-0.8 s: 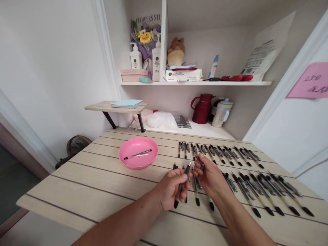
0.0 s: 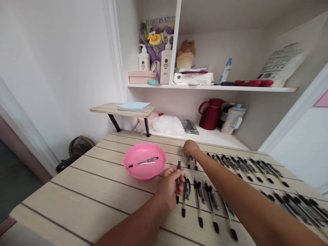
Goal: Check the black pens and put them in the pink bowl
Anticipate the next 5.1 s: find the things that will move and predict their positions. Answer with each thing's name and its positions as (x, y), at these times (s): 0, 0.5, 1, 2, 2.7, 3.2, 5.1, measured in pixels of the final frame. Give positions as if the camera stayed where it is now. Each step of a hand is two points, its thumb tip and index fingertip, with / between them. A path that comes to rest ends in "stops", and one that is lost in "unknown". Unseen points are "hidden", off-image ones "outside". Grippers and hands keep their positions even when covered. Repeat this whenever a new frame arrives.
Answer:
black pen: (178, 182) (178, 180) (179, 187) (177, 187) (177, 186) (175, 184) (181, 156)
left hand: (182, 171)/(182, 170) (182, 170)/(182, 170) (185, 173)/(183, 176) (181, 171)/(183, 174) (181, 171)/(184, 175) (177, 170)/(181, 172) (180, 148)/(176, 147)
right hand: (183, 151)/(183, 150) (183, 148)/(183, 147) (180, 161)/(183, 166) (179, 159)/(179, 165) (179, 159)/(180, 162) (187, 157)/(187, 156) (218, 197)/(214, 203)

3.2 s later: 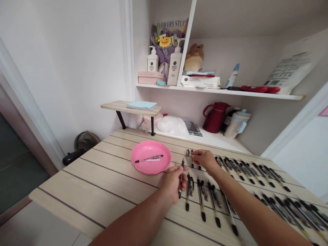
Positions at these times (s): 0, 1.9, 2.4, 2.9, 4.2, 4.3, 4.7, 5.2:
black pen: (181, 179) (185, 155) (188, 156) stops
black pen: (149, 159) (149, 159) (149, 159) hidden (214, 183) (215, 183) (203, 179) (153, 163)
pen cap: (158, 156) (158, 156) (158, 156) hidden (253, 180) (256, 179) (277, 183) (280, 193)
left hand: (183, 167)/(186, 170) (185, 148)/(180, 147) (185, 146)/(181, 144) unknown
right hand: (192, 156)/(191, 156) (221, 194)/(217, 199) (221, 193)/(217, 198) (220, 193)/(217, 197) (220, 170)/(216, 181) (223, 169)/(217, 177) (240, 166)/(236, 172) (237, 167)/(232, 174)

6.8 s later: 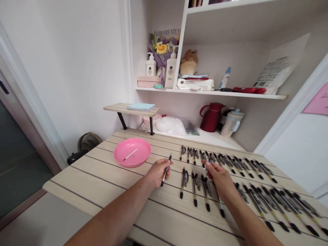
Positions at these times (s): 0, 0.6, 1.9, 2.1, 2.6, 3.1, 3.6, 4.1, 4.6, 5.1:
pen cap: (204, 163) (176, 147) stops
right hand: (204, 164)/(202, 165) (181, 144)/(183, 146) (175, 149)/(175, 157) (173, 153)/(176, 159) (173, 153)/(174, 157) (172, 153)/(173, 159) (172, 154)/(171, 157) (180, 147)/(180, 148) (178, 152)/(178, 153) (176, 151)/(179, 152)

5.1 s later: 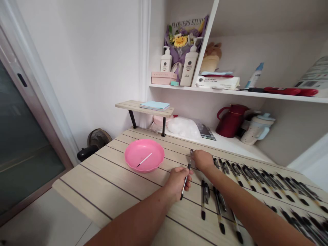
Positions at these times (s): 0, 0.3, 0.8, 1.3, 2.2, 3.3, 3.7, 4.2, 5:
black pen: (186, 180) (182, 178) (185, 158) (186, 155) (205, 158) stops
black pen: hidden hidden outside outside outside outside (323, 242) outside outside
left hand: (190, 169)/(192, 174) (188, 168)/(187, 172) (188, 151)/(184, 149) (189, 148)/(184, 146) (199, 171)/(195, 173) outside/(320, 234) (315, 219)/(313, 224) (309, 240)/outside outside
right hand: (193, 157)/(196, 157) (214, 172)/(219, 179) (253, 199)/(249, 202) (259, 199)/(252, 202) outside outside outside outside outside

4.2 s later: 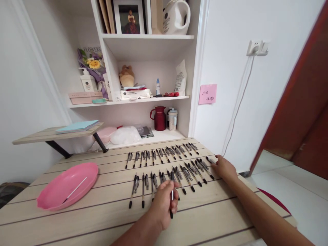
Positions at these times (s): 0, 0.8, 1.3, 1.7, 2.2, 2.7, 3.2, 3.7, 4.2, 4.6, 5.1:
black pen: (172, 195) (176, 197) (180, 196) (180, 195) (180, 194) (180, 193) (180, 195) (180, 194) (181, 194) (179, 196) (180, 193)
pen cap: (211, 161) (211, 161) (211, 161) (211, 161) (211, 161) (211, 161) (211, 161) (211, 161) (211, 161) (211, 162) (202, 156)
left hand: (173, 182)/(177, 186) (180, 187)/(185, 190) (185, 191)/(189, 191) (185, 191)/(190, 191) (185, 192)/(189, 195) (185, 192)/(189, 195) (184, 192)/(187, 194) (185, 191)/(188, 195) (185, 192)/(189, 193) (183, 192)/(188, 192) (181, 188)/(190, 193)
right hand: (214, 165)/(215, 158) (220, 171)/(218, 170) (191, 172)/(190, 170) (189, 176)/(188, 173) (189, 178)/(185, 179) (190, 176)/(184, 176) (186, 182)/(187, 184) (188, 177)/(184, 177) (188, 182)/(185, 181) (209, 158)/(210, 160) (200, 157)/(199, 157)

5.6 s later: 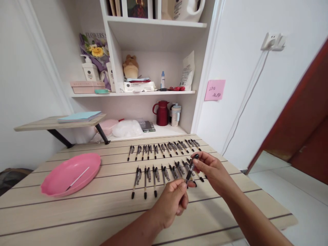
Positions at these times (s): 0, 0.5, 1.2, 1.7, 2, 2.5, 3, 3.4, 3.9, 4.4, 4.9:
black pen: (184, 186) (181, 185) (145, 159) (119, 165) (104, 169) (78, 176) stops
black pen: (210, 168) (210, 168) (210, 168) (210, 168) (210, 168) (209, 167) (180, 174) (178, 185) (185, 187) (187, 186) (189, 186)
pen cap: (194, 160) (189, 171) (152, 145) (124, 154) (108, 159) (83, 167) stops
left hand: (185, 182)/(194, 186) (186, 182)/(192, 186) (147, 162)/(150, 159) unknown
right hand: (194, 160)/(193, 159) (188, 169)/(186, 166) (211, 179)/(208, 180) unknown

